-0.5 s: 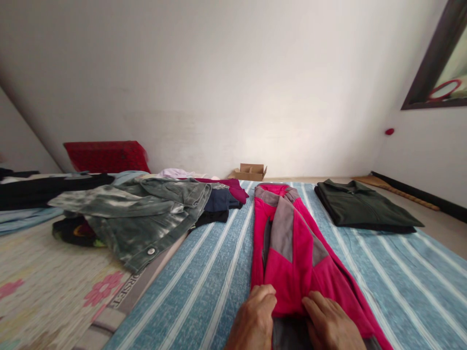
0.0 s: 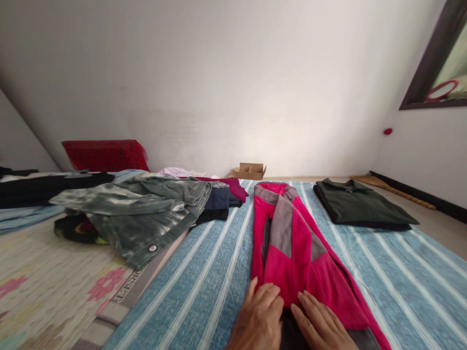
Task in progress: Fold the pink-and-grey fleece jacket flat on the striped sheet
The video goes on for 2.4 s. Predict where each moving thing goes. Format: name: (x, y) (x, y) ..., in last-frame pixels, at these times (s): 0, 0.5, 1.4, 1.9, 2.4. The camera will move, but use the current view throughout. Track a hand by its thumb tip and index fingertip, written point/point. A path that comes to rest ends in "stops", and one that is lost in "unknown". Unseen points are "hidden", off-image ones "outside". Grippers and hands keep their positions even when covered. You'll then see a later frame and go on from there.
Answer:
left hand: (280, 320)/(288, 307) (274, 337)/(299, 313) (296, 342)/(302, 303) (297, 326)/(304, 297) (298, 328)/(306, 301)

